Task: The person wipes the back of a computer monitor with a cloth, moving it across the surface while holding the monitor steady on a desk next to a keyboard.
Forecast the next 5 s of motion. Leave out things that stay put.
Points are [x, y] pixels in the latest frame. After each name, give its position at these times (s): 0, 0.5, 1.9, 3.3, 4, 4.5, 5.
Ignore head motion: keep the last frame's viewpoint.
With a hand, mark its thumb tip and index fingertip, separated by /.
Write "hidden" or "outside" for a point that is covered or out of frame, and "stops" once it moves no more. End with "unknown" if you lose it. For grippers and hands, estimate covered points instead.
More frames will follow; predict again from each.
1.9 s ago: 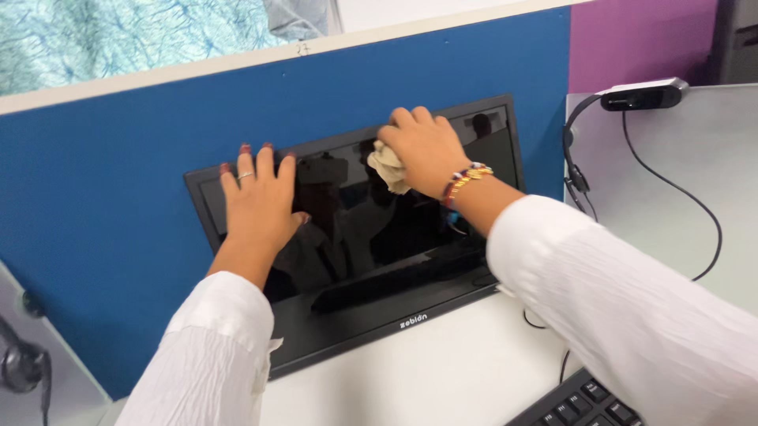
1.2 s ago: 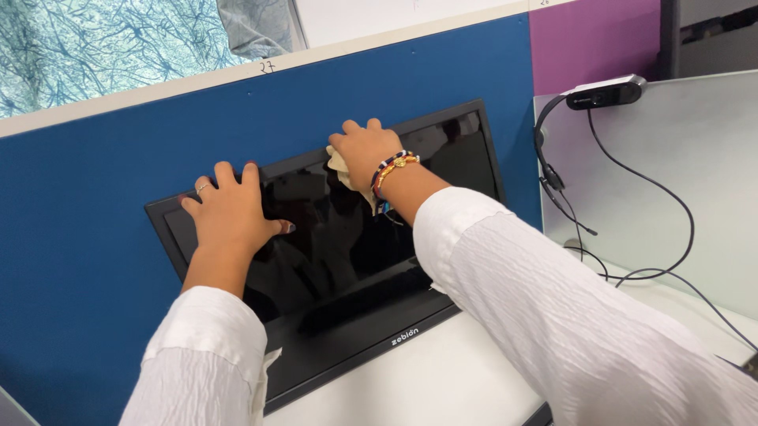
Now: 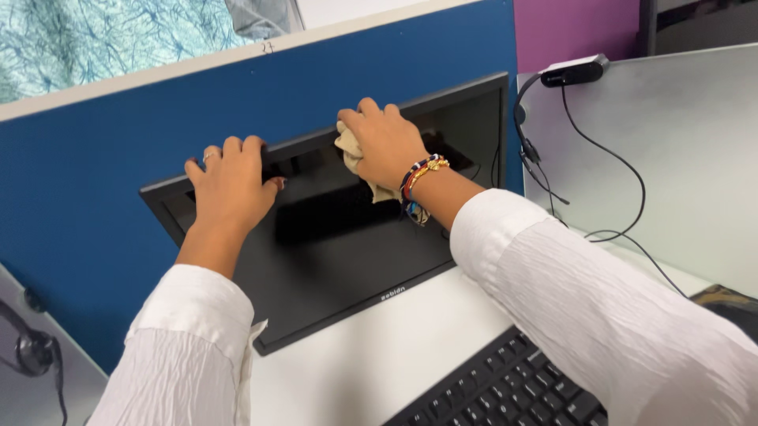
black computer monitor: [338, 215] [351, 227] [393, 285] [408, 335] [407, 339] stops
beige cloth: [354, 155] [373, 179] [433, 307] [426, 250] [413, 273] [418, 275] [406, 282]
left hand: [279, 184]/[258, 147] [294, 206]/[275, 173] [324, 308]/[325, 286] [337, 409]/[337, 377] [341, 425]/[344, 384] outside/[353, 391] outside/[378, 377]
right hand: [351, 159]/[340, 120] [385, 186]/[359, 145] [441, 307]/[415, 260] [418, 224]/[399, 204] [396, 245]/[384, 230] [404, 245]/[394, 230] [395, 255]/[376, 240]

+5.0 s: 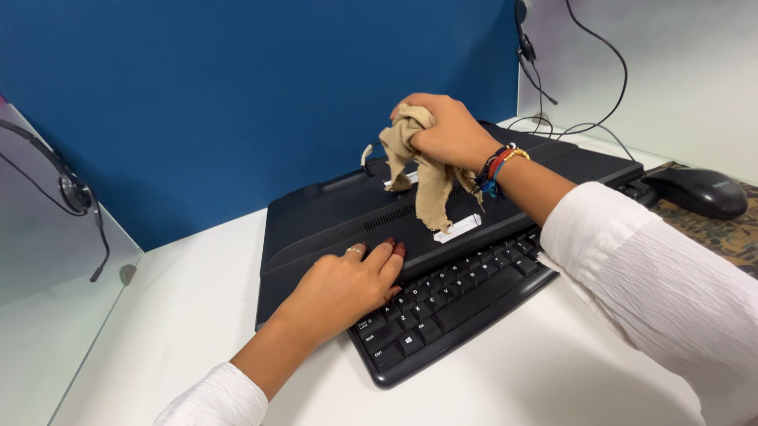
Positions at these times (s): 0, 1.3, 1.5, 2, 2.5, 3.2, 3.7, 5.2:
black computer monitor: [424, 217] [429, 212] [427, 210] [421, 207] [410, 210] [427, 205] [432, 208] [421, 200]
beige cloth: [423, 163] [509, 192] [471, 199] [377, 228] [477, 196] [361, 229] [340, 246] [363, 228]
left hand: [394, 291]/[395, 247] [327, 234]/[313, 230] [323, 234]/[312, 229] [327, 250]/[316, 240] [327, 256]/[314, 235] [310, 236]/[297, 228] [288, 223]/[287, 222] [284, 276]/[292, 261]
right hand: [414, 134]/[394, 120] [487, 192]/[480, 158] [438, 216]/[448, 175] [359, 249]/[361, 216] [464, 208]/[473, 188] [340, 228]/[341, 188] [312, 272]/[327, 256] [321, 273]/[305, 248]

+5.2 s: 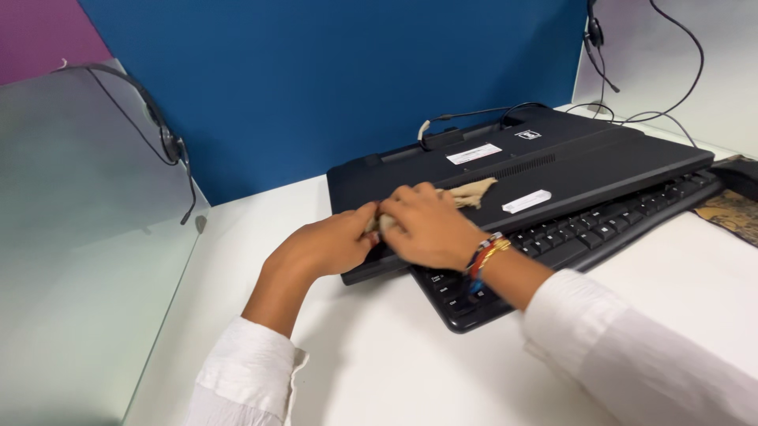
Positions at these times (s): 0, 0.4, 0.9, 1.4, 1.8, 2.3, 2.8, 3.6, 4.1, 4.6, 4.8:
beige cloth: [438, 201] [409, 209] [442, 200] [414, 211] [540, 175] [539, 170] [528, 170] [546, 165] [586, 144] [525, 169] [574, 147]
left hand: [368, 237]/[370, 225] [357, 251]/[365, 243] [350, 235]/[375, 193] [384, 249]/[381, 207] [513, 219]/[503, 200] [576, 260]/[544, 191] [575, 263]/[529, 197] [562, 246]/[531, 190] [557, 242]/[527, 192] stops
right hand: [397, 237]/[383, 215] [397, 230]/[412, 209] [388, 226]/[384, 218] [412, 216]/[414, 209] [534, 183]/[537, 174] [542, 174]/[539, 172] [535, 176]/[534, 169] [549, 168]/[546, 165] [589, 154]/[591, 146] [533, 177]/[529, 170] [584, 156]/[582, 147]

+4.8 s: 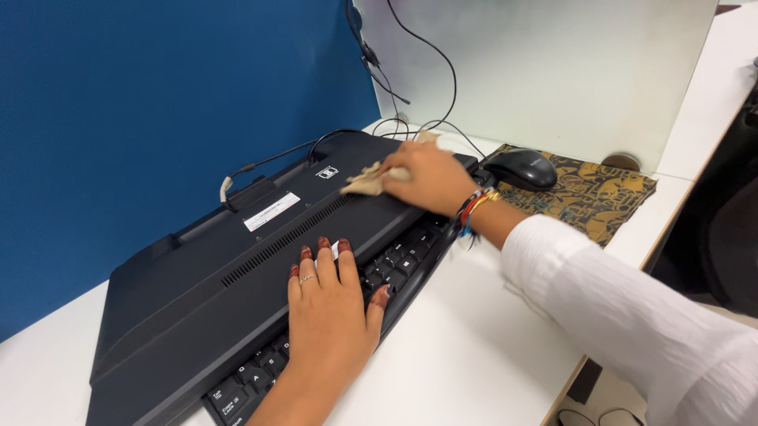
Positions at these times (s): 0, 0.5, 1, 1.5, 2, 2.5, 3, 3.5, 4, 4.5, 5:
beige cloth: [377, 176] [336, 221] [385, 176] [361, 192] [319, 225] [386, 174] [364, 189] [317, 226] [390, 171] [348, 199] [338, 205]
right hand: [387, 184]/[385, 174] [352, 248]/[340, 229] [392, 184]/[395, 172] [379, 189]/[380, 182] [338, 229]/[343, 220] [402, 166]/[408, 166] [382, 187]/[381, 182] [337, 232]/[339, 226] [404, 165]/[409, 166] [369, 200]/[363, 188] [357, 213]/[356, 208]

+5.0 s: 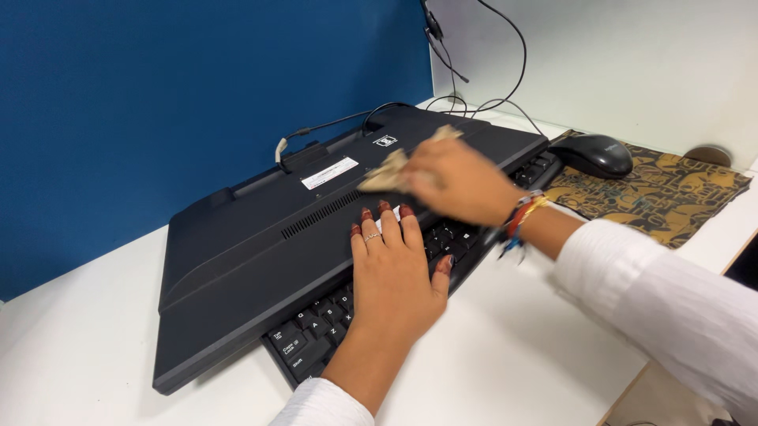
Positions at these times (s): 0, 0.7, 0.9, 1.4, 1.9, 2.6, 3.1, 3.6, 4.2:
beige cloth: [393, 173] [465, 128] [454, 136] [397, 175] [487, 106] [504, 113] [491, 132] [505, 136] [472, 179]
right hand: [412, 182]/[410, 178] [467, 126]/[470, 125] [460, 140]/[459, 133] [414, 184]/[414, 176] [483, 102]/[495, 99] [501, 140]/[523, 120] [488, 117]/[497, 112] [510, 133]/[522, 124] [469, 171]/[466, 149]

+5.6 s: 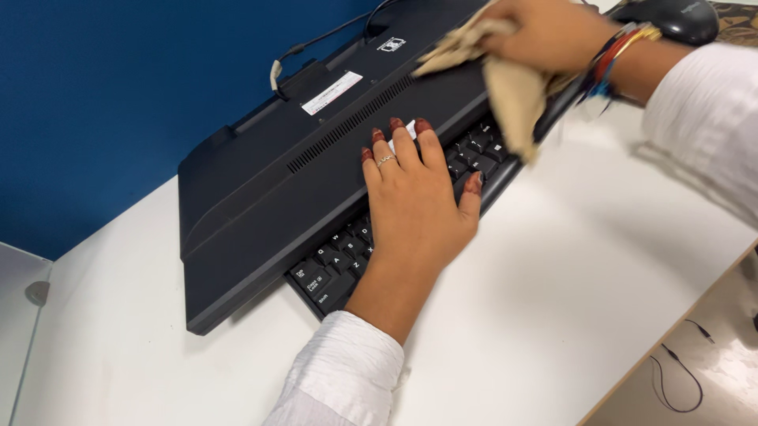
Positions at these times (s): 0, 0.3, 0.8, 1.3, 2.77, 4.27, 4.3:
beige cloth: [500, 71] [518, 49] [467, 92] [458, 90] [537, 46] [472, 109] [472, 112]
left hand: [472, 178]/[414, 122] [473, 176]/[416, 120] [474, 175]/[416, 119] [473, 176]/[421, 118] [470, 168]/[413, 117] [492, 97]/[471, 61] [486, 100]/[471, 64]
right hand: [488, 46]/[487, 30] [515, 34]/[520, 28] [452, 76]/[440, 55] [424, 76]/[428, 46] [506, 24]/[507, 22] [487, 0]/[472, 19] [483, 5]/[470, 22]

